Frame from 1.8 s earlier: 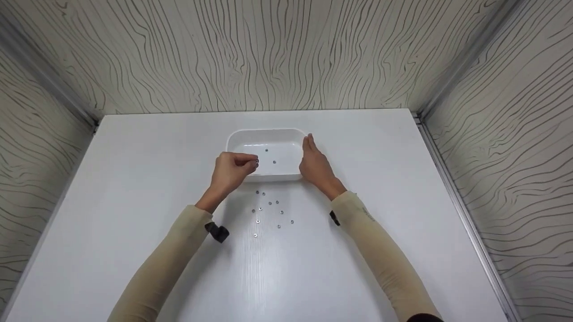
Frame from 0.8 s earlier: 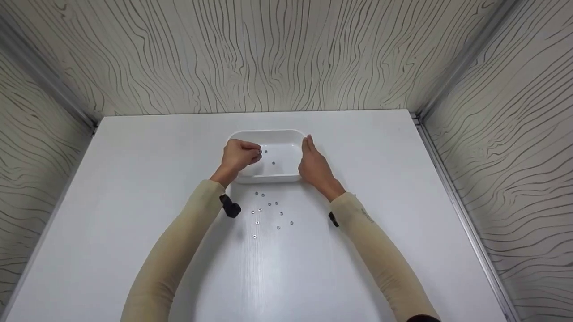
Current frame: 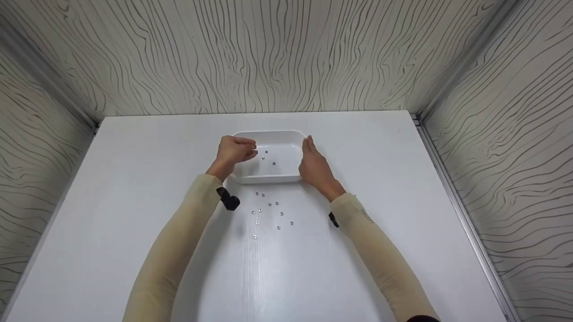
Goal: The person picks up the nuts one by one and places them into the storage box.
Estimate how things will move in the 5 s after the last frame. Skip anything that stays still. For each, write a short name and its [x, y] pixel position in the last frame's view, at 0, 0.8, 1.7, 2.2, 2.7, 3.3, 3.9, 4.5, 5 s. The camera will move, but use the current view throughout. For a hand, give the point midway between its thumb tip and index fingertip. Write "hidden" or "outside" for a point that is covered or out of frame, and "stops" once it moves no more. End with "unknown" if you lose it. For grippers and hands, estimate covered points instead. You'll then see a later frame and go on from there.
left hand: [261, 153] [259, 153] [268, 175] [267, 193] [271, 211] [268, 233] [262, 243] stops

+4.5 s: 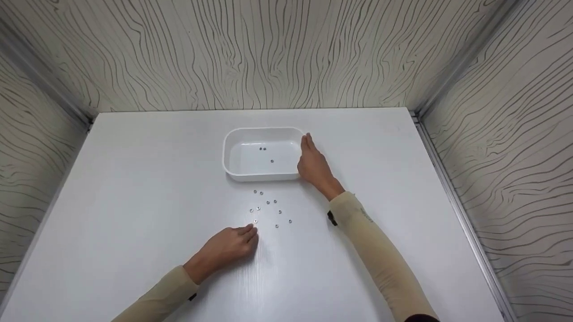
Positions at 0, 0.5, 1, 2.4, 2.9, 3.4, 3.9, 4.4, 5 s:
small metal nut: hidden hidden hidden hidden hidden [268, 230] [269, 217] [265, 202] [260, 183]
left hand: [257, 242] [257, 242] [257, 242] [261, 248] [271, 251] [275, 240] [275, 222] [271, 206] [264, 187]

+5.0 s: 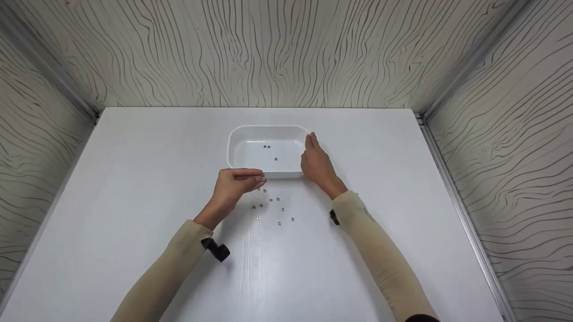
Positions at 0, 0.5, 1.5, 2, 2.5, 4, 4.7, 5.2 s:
small metal nut: [264, 180] [259, 161] [257, 149] [254, 155] [252, 160] stops
left hand: [268, 185] [263, 167] [263, 154] [258, 150] [257, 149] [270, 193] [266, 210] [264, 223]

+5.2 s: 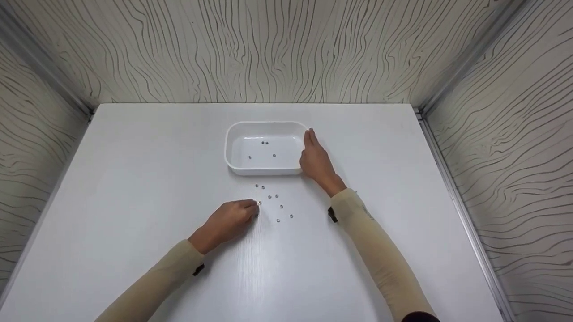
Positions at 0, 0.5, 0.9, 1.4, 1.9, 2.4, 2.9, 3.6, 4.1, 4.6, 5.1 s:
left hand: [263, 220] [255, 219] [254, 219] [255, 219] [256, 222] [255, 222] [255, 222] [257, 217] [262, 218] [266, 212] [268, 202]

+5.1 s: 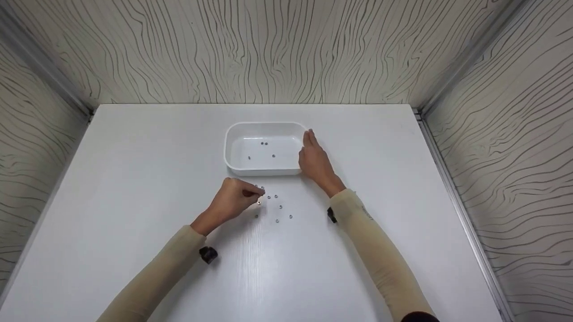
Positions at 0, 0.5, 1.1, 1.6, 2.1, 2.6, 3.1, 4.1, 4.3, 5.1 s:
small metal nut: [262, 194] [263, 178] [262, 158] [266, 146] [260, 141] [257, 147] stops
left hand: [267, 202] [270, 185] [269, 165] [272, 152] [267, 145] [258, 143] [256, 141] [269, 159] [269, 167] [272, 204]

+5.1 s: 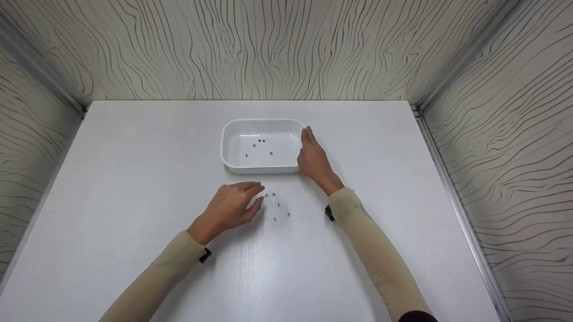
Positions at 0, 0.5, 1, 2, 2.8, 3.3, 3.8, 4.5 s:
small metal nut: hidden hidden hidden hidden hidden hidden [261, 189] [258, 170]
left hand: [270, 202] [267, 219] [262, 221] [258, 223] [259, 215] [263, 212] [267, 199] [264, 176]

